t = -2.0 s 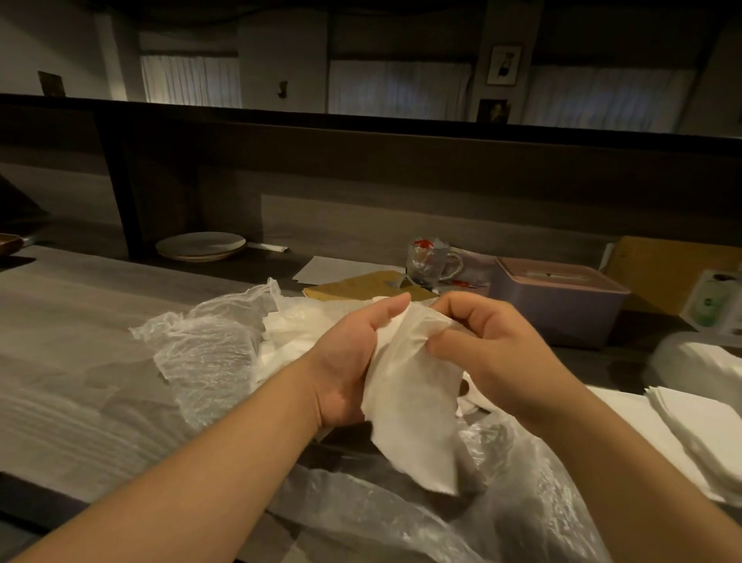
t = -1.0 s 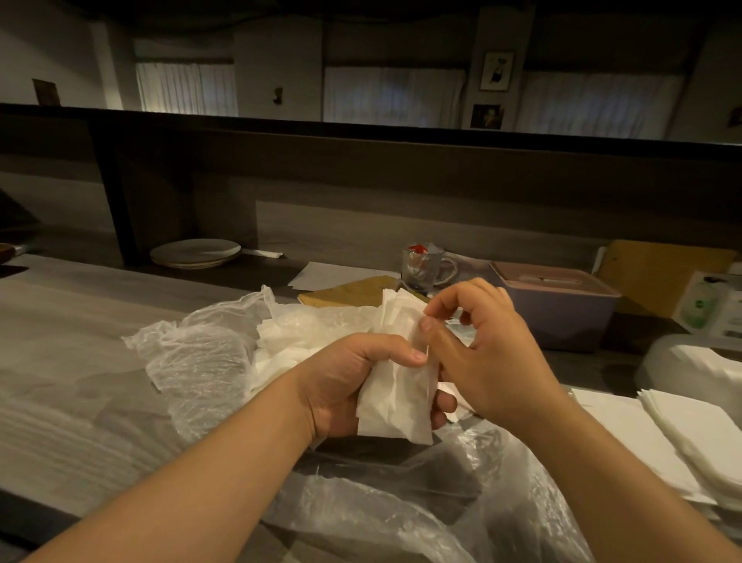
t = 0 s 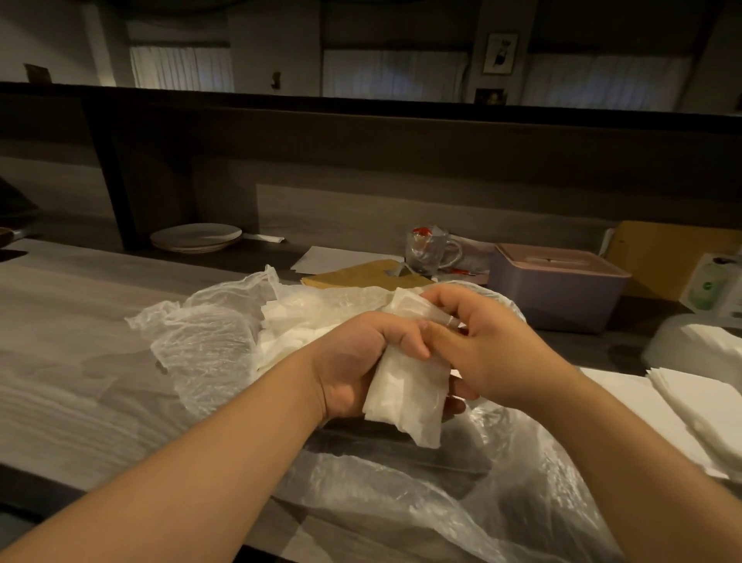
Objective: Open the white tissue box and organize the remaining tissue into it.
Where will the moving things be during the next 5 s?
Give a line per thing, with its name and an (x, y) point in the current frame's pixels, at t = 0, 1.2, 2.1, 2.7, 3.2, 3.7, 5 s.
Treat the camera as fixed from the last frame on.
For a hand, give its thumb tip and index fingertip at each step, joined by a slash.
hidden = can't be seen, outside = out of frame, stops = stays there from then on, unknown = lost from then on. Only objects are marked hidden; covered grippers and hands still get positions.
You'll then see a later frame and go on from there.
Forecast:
stack of white tissues: (410, 374) (362, 320) (366, 324) (405, 360) (395, 347) (372, 329) (373, 335)
folded white tissue: hidden (397, 381) (462, 334) (421, 346) hidden hidden hidden
folded white tissue: hidden hidden hidden hidden hidden (433, 369) (444, 345)
left hand: (431, 361)/(472, 336) (382, 285)/(402, 286) (387, 288)/(405, 292) (423, 271)/(468, 323) (424, 291)/(444, 308) (393, 288)/(411, 297) (395, 296)/(413, 304)
right hand: (414, 317)/(404, 308) (397, 371)/(408, 353) (469, 294)/(468, 287) (424, 296)/(420, 291) (389, 367)/(397, 272) (418, 347)/(419, 345) (486, 325)/(465, 305)

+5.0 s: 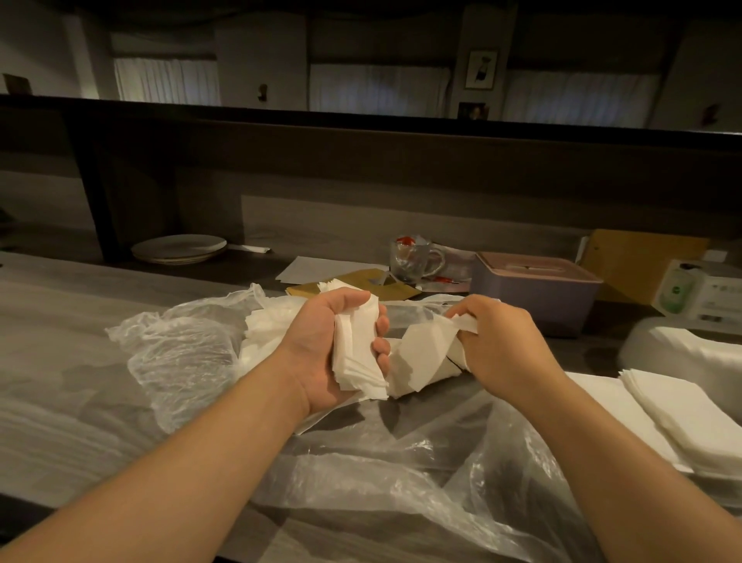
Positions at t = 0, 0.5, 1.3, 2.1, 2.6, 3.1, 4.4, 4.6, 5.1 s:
stack of white tissues: (356, 342) (348, 331) (339, 325) (364, 335) (357, 323) (351, 326) (354, 331) stops
folded white tissue: (427, 351) (441, 317) (423, 299) (393, 312) hidden hidden hidden hidden hidden
folded white tissue: hidden hidden (421, 396) (421, 396) (421, 396) (414, 384) (419, 389) (419, 370) (422, 350)
left hand: (377, 303)/(395, 311) (366, 293)/(388, 298) (350, 285)/(369, 290) (359, 252)/(404, 287) (366, 279)/(382, 289) (374, 292)/(381, 286) (374, 298)/(377, 292) (374, 300)/(376, 294) (381, 301)/(383, 297)
right hand: (466, 331)/(446, 311) (440, 308)/(432, 310) (426, 293)/(414, 305) (406, 310)/(395, 332) (428, 320)/(434, 338) (399, 398)/(442, 389) (413, 366)/(443, 365) (418, 359)/(419, 330) (428, 306)/(421, 309)

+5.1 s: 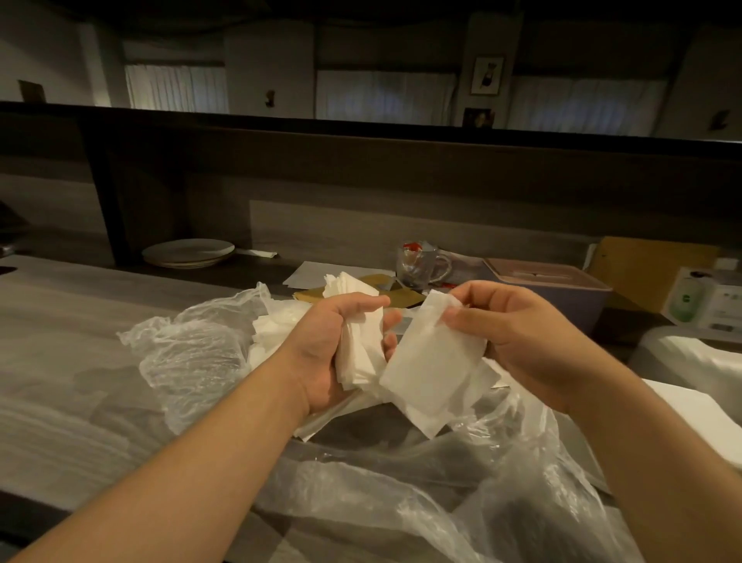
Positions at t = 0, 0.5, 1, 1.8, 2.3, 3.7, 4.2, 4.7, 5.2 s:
stack of white tissues: (359, 339) (383, 356) (370, 350) (372, 353) (375, 352) (356, 336) (359, 340) (358, 338) (377, 349)
folded white tissue: (434, 360) (409, 360) hidden hidden hidden hidden hidden hidden hidden
folded white tissue: hidden hidden hidden (449, 344) (453, 335) (445, 379) (436, 377) (438, 363) (406, 345)
left hand: (390, 308)/(391, 303) (411, 302)/(438, 324) (402, 315)/(401, 307) (399, 322)/(404, 318) (398, 315)/(403, 308) (370, 293)/(383, 290) (374, 298)/(384, 292) (369, 297)/(381, 294) (386, 297)/(417, 299)
right hand: (436, 314)/(429, 316) (415, 305)/(408, 307) (437, 347)/(425, 354) (470, 379)/(465, 353) (457, 322)/(456, 334) (429, 342)/(423, 342) (420, 383)/(433, 360) (439, 340)/(440, 343) (413, 323)/(401, 314)

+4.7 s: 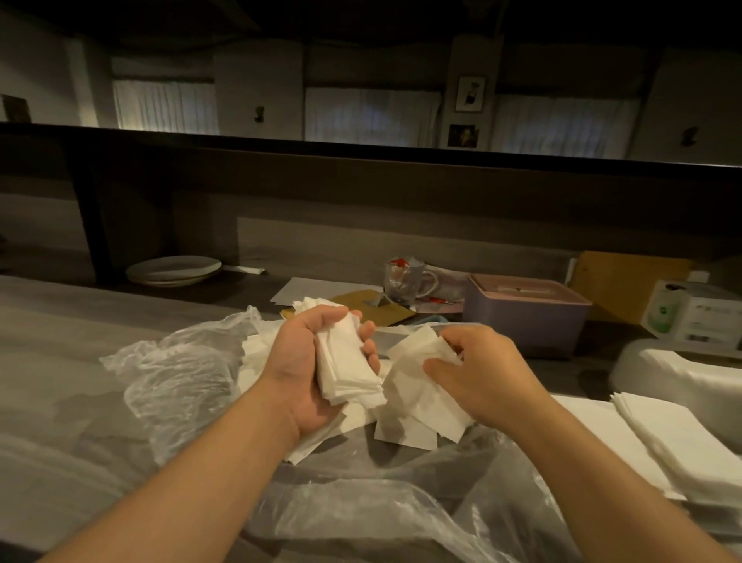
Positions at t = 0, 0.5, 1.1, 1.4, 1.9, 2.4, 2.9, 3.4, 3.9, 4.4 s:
stack of white tissues: (344, 358) (364, 369) (374, 391) (382, 379) (381, 391) (380, 399) (380, 389) (341, 340) (364, 351) (405, 380)
folded white tissue: (425, 381) (392, 364) (375, 376) (391, 353) hidden hidden hidden hidden hidden hidden
left hand: (355, 316)/(368, 313) (372, 317)/(403, 318) (385, 309)/(423, 337) (368, 295)/(419, 326) (414, 375)/(425, 339) (407, 374)/(428, 355) (415, 356)/(432, 343) (346, 296)/(368, 292) (370, 327)/(401, 297) (405, 388)/(398, 335)
right hand: (426, 358)/(427, 361) (398, 343)/(387, 333) (375, 348)/(389, 325) (410, 320)/(404, 327) (394, 333)/(403, 316) (389, 345)/(390, 337) (391, 331)/(383, 293) (372, 349)/(376, 380) (366, 342)/(356, 352) (420, 394)/(405, 359)

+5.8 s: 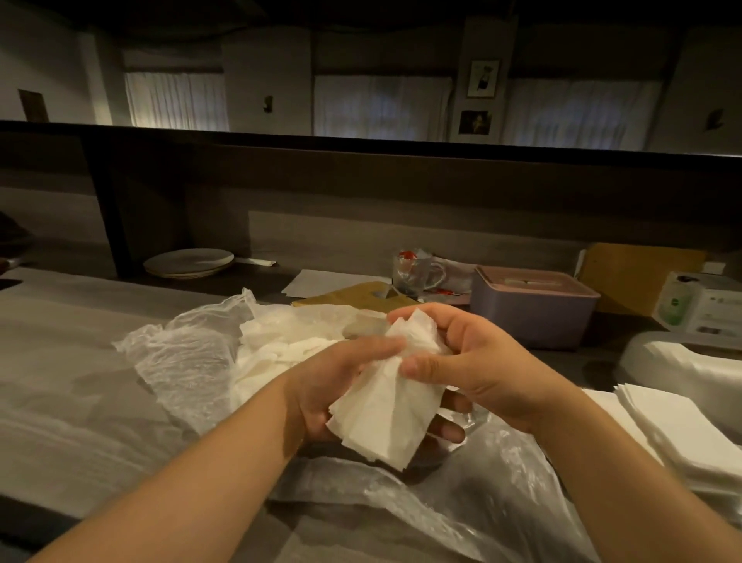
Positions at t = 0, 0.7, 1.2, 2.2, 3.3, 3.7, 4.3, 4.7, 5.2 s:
stack of white tissues: (391, 395) (385, 394) (383, 386) (372, 350) (406, 391) (421, 372) (629, 391) (613, 403) (636, 412)
folded white tissue: hidden (413, 347) (460, 285) (376, 343) hidden hidden hidden hidden hidden
left hand: (426, 352)/(440, 353) (412, 403)/(445, 379) (410, 389)/(452, 365) (391, 339)/(403, 324) (403, 416)/(399, 343) (412, 381)/(406, 350) (615, 384)/(605, 392) (603, 401)/(561, 383) (618, 346)/(555, 339)
right hand: (397, 365)/(390, 317) (416, 315)/(411, 319) (481, 267)/(475, 255) (385, 317)/(402, 318) (422, 416)/(417, 355) (428, 365)/(431, 337) (606, 325)/(597, 318) (607, 354)/(610, 338) (664, 402)/(651, 368)

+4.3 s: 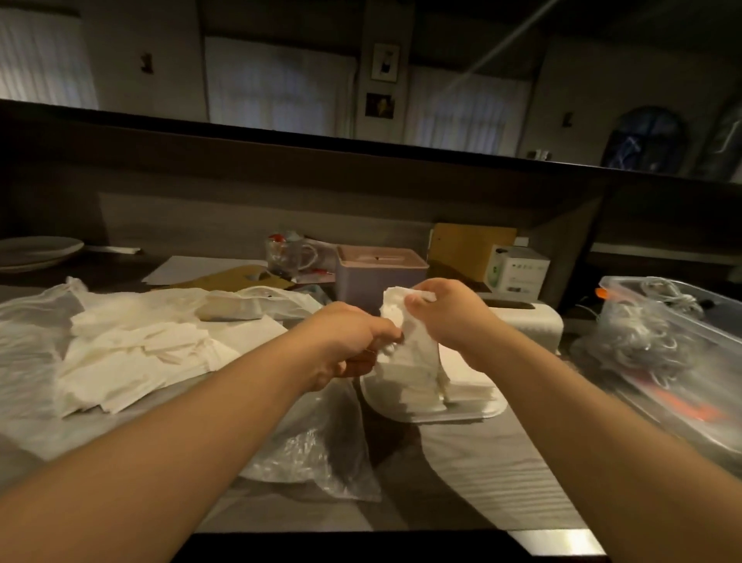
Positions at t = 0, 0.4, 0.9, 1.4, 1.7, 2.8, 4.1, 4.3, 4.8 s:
stack of white tissues: (408, 337) (406, 348) (421, 353) (400, 344) stops
small bunch of white tissues: (249, 339) (249, 339) (249, 339) (249, 339) (249, 339) (227, 324) (205, 298) (204, 299) (206, 319)
left hand: (402, 333)/(399, 340) (401, 348)/(380, 339) (409, 304)/(380, 304) (377, 277)/(390, 297) (253, 306)/(259, 321) (263, 317)/(244, 290) (182, 277)/(236, 292) (170, 264)/(244, 287) (230, 299)/(231, 293)
right hand: (406, 289)/(407, 284) (411, 312)/(419, 300) (447, 344)/(446, 320) (406, 296)/(402, 281) (300, 309)/(280, 303) (255, 311)/(249, 317) (247, 292)/(235, 296) (238, 298)/(231, 302) (241, 316)/(234, 322)

